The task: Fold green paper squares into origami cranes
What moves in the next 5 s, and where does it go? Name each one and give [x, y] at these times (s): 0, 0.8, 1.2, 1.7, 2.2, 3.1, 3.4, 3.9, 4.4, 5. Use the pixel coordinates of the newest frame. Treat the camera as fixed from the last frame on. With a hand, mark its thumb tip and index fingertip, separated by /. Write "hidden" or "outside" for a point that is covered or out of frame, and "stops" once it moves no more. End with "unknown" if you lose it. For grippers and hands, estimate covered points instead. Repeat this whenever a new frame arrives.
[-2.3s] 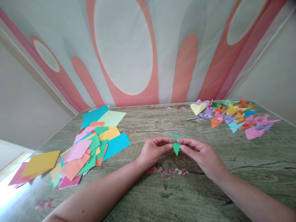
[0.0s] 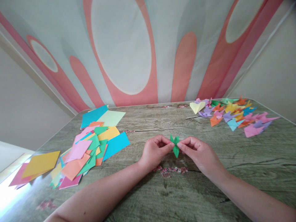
green origami crane: [175, 146] [175, 146] [175, 147] [175, 146] [174, 152] stops
left hand: [176, 145]/[172, 147] [176, 146]/[171, 147] [176, 146]/[171, 147] [175, 146]/[170, 147] [170, 150]/[172, 150] [167, 165]/[173, 157] [166, 164]/[173, 156] [162, 163]/[175, 154] [157, 164]/[176, 154] [162, 167]/[174, 157]
right hand: [178, 144]/[178, 148] [178, 146]/[179, 148] [178, 146]/[179, 148] [177, 146]/[180, 148] [177, 149]/[177, 151] [192, 160]/[177, 153] [192, 160]/[179, 153] [186, 157]/[172, 151] [193, 159]/[175, 153] [188, 159]/[177, 154]

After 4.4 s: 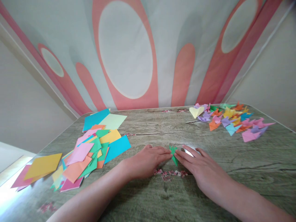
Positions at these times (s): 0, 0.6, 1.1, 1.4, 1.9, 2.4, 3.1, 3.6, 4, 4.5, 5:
green origami crane: [174, 155] [174, 155] [175, 155] [175, 157] [174, 146] [181, 148] [174, 155] [176, 156] [175, 154] stops
left hand: [157, 167]/[176, 157] [162, 170]/[175, 160] [160, 165]/[175, 159] [175, 157]/[176, 143] [173, 146]/[169, 145] [179, 154]/[172, 147] [173, 160]/[176, 156] [175, 163]/[173, 164] [174, 159]/[173, 160] [174, 157]/[172, 157] [174, 156]/[173, 158]
right hand: [193, 163]/[175, 157] [188, 162]/[177, 158] [189, 159]/[178, 158] [187, 150]/[180, 148] [185, 146]/[183, 148] [182, 150]/[180, 151] [179, 161]/[177, 162] [180, 161]/[179, 163] [179, 157]/[179, 160] stops

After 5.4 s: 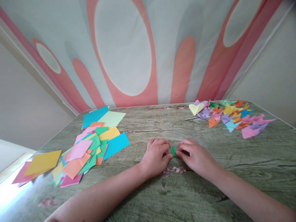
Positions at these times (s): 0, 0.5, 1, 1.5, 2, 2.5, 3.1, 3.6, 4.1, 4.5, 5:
right hand: [177, 152]/[179, 156] [176, 152]/[178, 156] [176, 152]/[179, 156] [176, 152]/[178, 156] [175, 152]/[178, 155] [175, 152]/[178, 155] [175, 153]/[178, 156] [175, 152]/[179, 155] [183, 162]/[175, 159] [184, 165]/[175, 158] [185, 164]/[175, 158]

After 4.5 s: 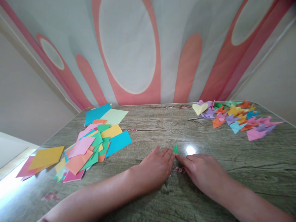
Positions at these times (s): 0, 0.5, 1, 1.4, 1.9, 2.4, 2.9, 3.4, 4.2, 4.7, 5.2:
left hand: [169, 168]/[175, 157] [171, 171]/[170, 165] [167, 168]/[168, 165] [168, 168]/[169, 164] [167, 169]/[169, 164] [166, 167]/[171, 161] [172, 148]/[170, 144] [172, 151]/[172, 149] [168, 154]/[174, 146] [172, 155]/[171, 155] [172, 155]/[170, 155]
right hand: [187, 165]/[177, 158] [188, 164]/[178, 158] [192, 159]/[179, 157] [187, 158]/[179, 155] [189, 161]/[177, 158] [191, 159]/[178, 157] [182, 149]/[179, 146] [179, 149]/[176, 147] [179, 155]/[178, 153] [177, 155]/[176, 156] [176, 155]/[177, 155]

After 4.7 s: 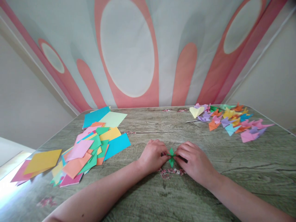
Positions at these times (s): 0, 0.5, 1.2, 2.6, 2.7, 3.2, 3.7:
left hand: [170, 157]/[169, 158] [170, 157]/[168, 157] [169, 156]/[170, 157] [170, 158]/[170, 156] [170, 158]/[171, 156] [171, 161]/[172, 153] [173, 168]/[174, 152]
right hand: [175, 157]/[174, 158] [174, 157]/[175, 157] [172, 163]/[168, 149] [174, 160]/[173, 152] [175, 157]/[175, 156] stops

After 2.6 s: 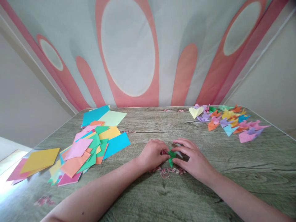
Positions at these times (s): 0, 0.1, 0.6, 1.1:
left hand: [169, 158]/[170, 156] [170, 158]/[170, 156] [170, 161]/[172, 153] [172, 167]/[174, 152]
right hand: [174, 160]/[172, 151] [174, 157]/[175, 156] stops

